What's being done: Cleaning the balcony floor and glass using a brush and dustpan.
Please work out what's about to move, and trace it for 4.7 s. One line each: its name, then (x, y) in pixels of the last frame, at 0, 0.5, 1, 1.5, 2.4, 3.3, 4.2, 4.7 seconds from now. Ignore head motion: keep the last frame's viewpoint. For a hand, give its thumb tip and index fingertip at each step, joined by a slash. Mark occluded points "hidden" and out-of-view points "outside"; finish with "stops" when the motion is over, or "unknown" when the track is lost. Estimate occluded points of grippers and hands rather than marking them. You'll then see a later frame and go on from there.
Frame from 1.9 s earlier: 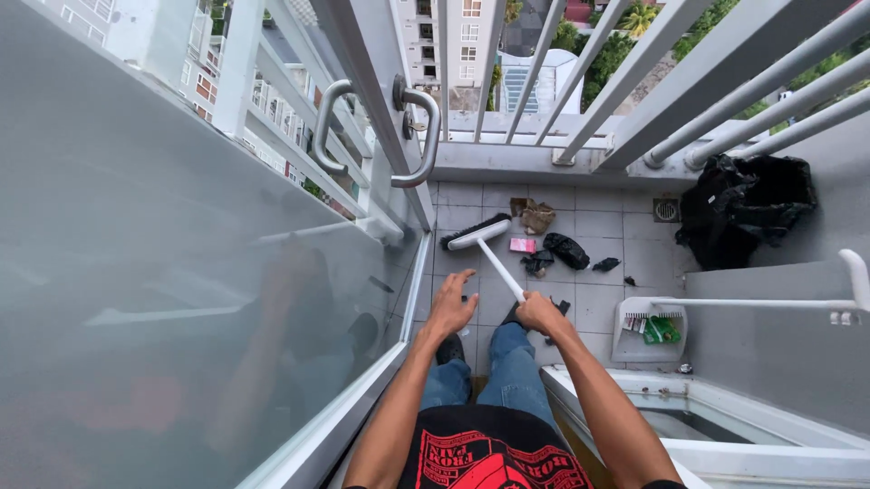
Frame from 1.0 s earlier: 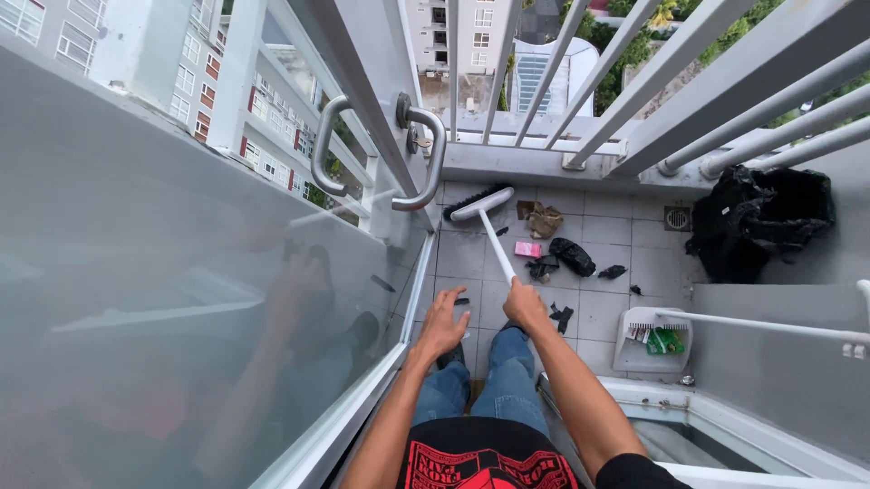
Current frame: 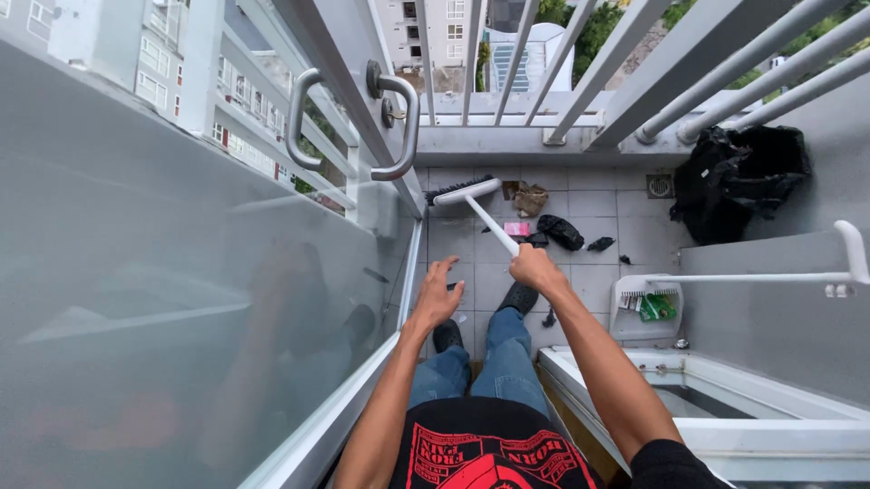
white broom with black bristles: (487, 219) (485, 241) (494, 261) (480, 241) (489, 255) (497, 273) (471, 290) (488, 298)
left hand: (462, 283)/(455, 257) (455, 290)/(449, 264) (460, 287)/(454, 259) (456, 294)/(449, 268) (457, 293)/(452, 266) (464, 297)/(459, 271) (460, 313)/(454, 288) (469, 344)/(461, 319)
right hand: (514, 261)/(520, 255) (517, 297)/(519, 280) (529, 294)/(528, 290) (507, 295)/(510, 279) (526, 288)/(526, 280) (534, 316)/(535, 301) (519, 326)/(522, 317) (557, 330)/(555, 319)

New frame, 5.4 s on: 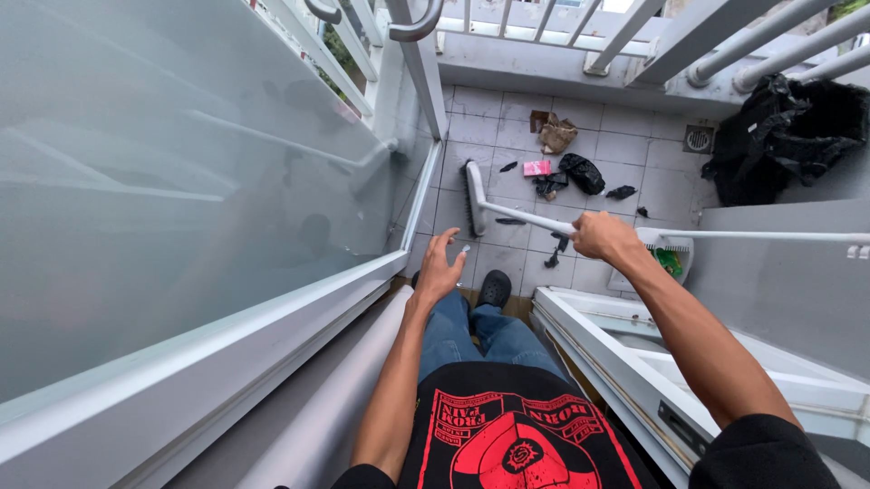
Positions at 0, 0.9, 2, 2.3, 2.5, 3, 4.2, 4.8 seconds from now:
white broom with black bristles: (514, 213) (536, 231) (491, 253) (526, 247) (553, 238) (522, 235) (523, 288) (542, 267)
left hand: (463, 255)/(457, 229) (477, 258)/(471, 232) (463, 261)/(456, 235) (471, 262)/(464, 236) (472, 261)/(466, 235) (454, 268)/(449, 240) (477, 315)/(472, 289) (479, 319)/(474, 291)
right hand: (573, 238)/(574, 228) (612, 250)/(607, 238) (561, 264)/(559, 257) (612, 260)/(611, 256) (642, 252)/(642, 244) (590, 251)/(597, 247) (587, 309)/(592, 304) (599, 284)/(608, 274)

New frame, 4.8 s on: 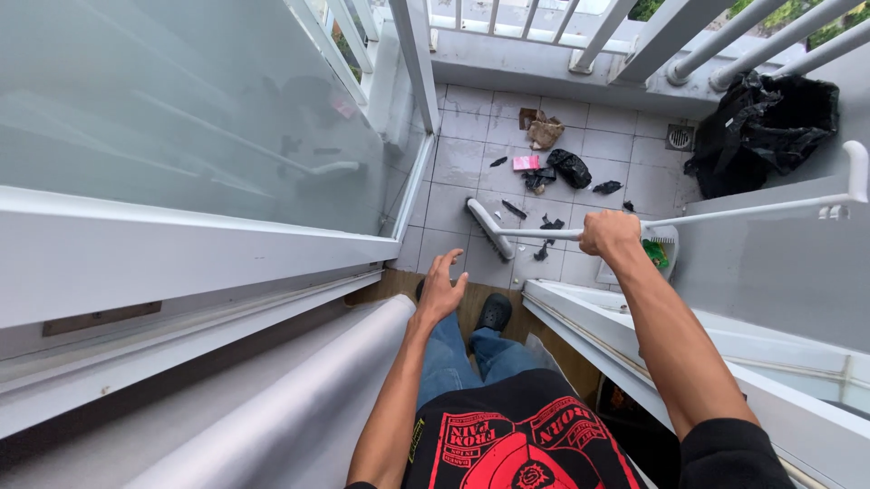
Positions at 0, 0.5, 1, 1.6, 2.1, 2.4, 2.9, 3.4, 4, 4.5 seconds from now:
white broom with black bristles: (527, 232) (528, 262) (549, 236) (511, 228) (479, 250) (518, 254) (545, 235) (536, 271) (546, 252) (554, 223)
left hand: (465, 277)/(460, 251) (464, 271)/(458, 245) (461, 266)/(456, 240) (452, 264)/(447, 238) (448, 268)/(444, 245) (455, 264)/(450, 239) (466, 266)/(461, 240) stops
right hand: (583, 245)/(591, 237) (600, 264)/(604, 259) (617, 241)/(617, 238) (563, 234)/(582, 223) (537, 268)/(548, 266) (579, 273)/(592, 265) (611, 251)/(610, 245) (613, 274)/(613, 267) (614, 259)/(615, 256) (619, 241)/(617, 241)

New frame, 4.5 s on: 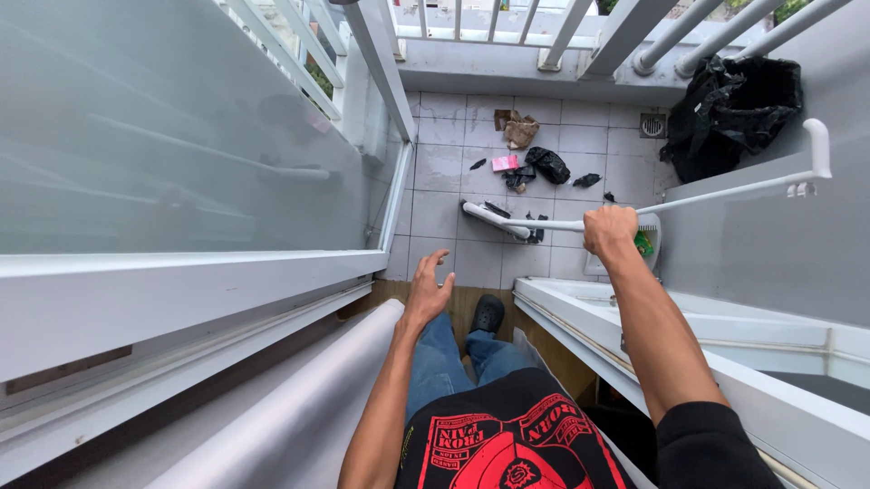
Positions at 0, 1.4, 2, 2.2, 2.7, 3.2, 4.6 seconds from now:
white broom with black bristles: (533, 223) (528, 213) (508, 173) (501, 154) (575, 118) (623, 83) (721, 94)
white long-handled dustpan: (639, 242) (639, 242) (639, 242) (639, 242) (639, 242) (642, 230) (646, 220)
left hand: (451, 275)/(446, 250) (469, 246)/(466, 221) (520, 194)/(525, 161) (531, 182)/(545, 171) (597, 132)/(594, 122) (638, 102)/(633, 92) (725, 115)/(725, 106)
right hand: (597, 235)/(596, 235) (565, 216)/(572, 212) (525, 174)/(542, 150) (536, 157)/(552, 138) (710, 137)/(726, 143) (775, 177)/(817, 169) (842, 231)/(837, 246)

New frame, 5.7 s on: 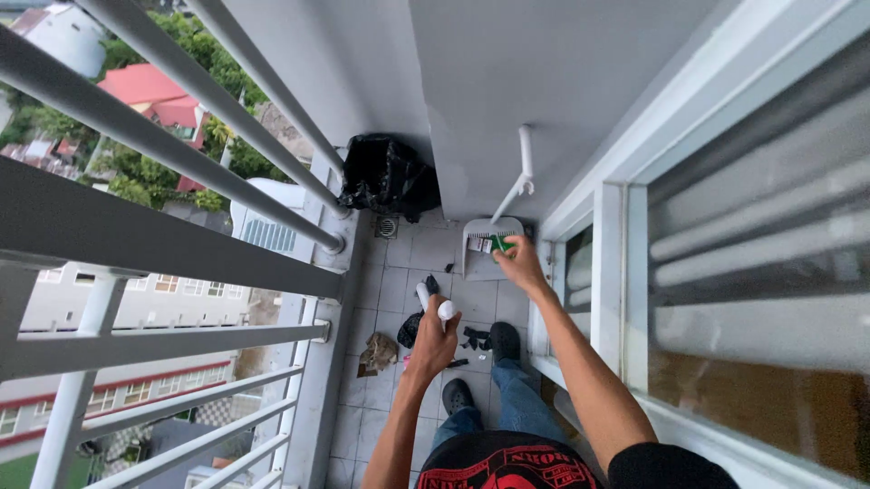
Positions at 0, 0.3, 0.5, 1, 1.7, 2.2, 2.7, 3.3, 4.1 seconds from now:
white broom with black bristles: (438, 308) (460, 325) (472, 342) (504, 415) (514, 471) (519, 432) (501, 439) (516, 422) (514, 388)
ragged black plastic scrap: (477, 338) (477, 338) (477, 338) (477, 338) (477, 338) (477, 338) (477, 338) (477, 338) (506, 363)
small crumpled black plastic wrapper: (425, 350) (425, 350) (425, 350) (425, 350) (425, 350) (425, 350) (425, 350) (453, 390) (466, 356)
left hand: (458, 314)/(448, 306) (477, 336)/(470, 325) (491, 351)/(485, 342) (520, 424)/(517, 413) (538, 466)/(536, 450) (559, 444)/(553, 438) (546, 444)/(538, 428) (558, 443)/(548, 431) (549, 397)/(541, 391)
right hand: (494, 252)/(506, 240) (493, 330)/(482, 315) (503, 361)/(488, 339) (535, 430)/(514, 397) outside/(522, 482) (530, 466)/(547, 470) (530, 464)/(545, 466) (532, 461)/(544, 459) (537, 414)/(543, 402)

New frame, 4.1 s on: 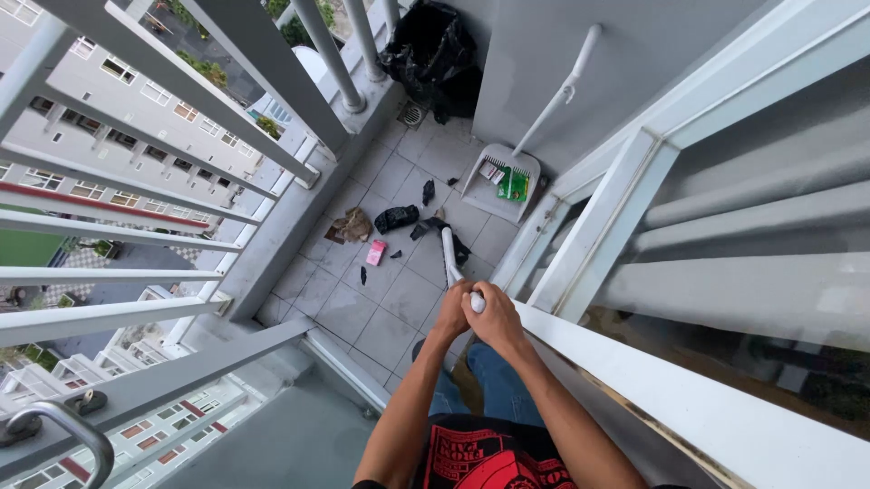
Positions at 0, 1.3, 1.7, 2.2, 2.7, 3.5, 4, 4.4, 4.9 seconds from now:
white broom with black bristles: (455, 274) (460, 265) (479, 260) (492, 215) (508, 191) (512, 199) (479, 222) (461, 255) (435, 275)
white long-handled dustpan: (502, 182) (502, 182) (502, 182) (502, 182) (512, 185) (507, 202) (497, 201) stops
left hand: (482, 301)/(478, 294) (478, 292)/(487, 286) (475, 249)/(492, 236) (515, 168)/(520, 155) (574, 113)/(562, 77) (558, 139)/(563, 109) (500, 256)/(516, 241) (472, 288)/(485, 278) (461, 301)/(476, 285)
right hand: (464, 297)/(475, 293) (477, 285)/(487, 283) (489, 260)/(501, 261) (525, 201)/(553, 198) (537, 182)/(566, 176) (532, 194)/(538, 197) (500, 230)/(509, 240) (465, 272)/(478, 278) (460, 285)/(469, 283)

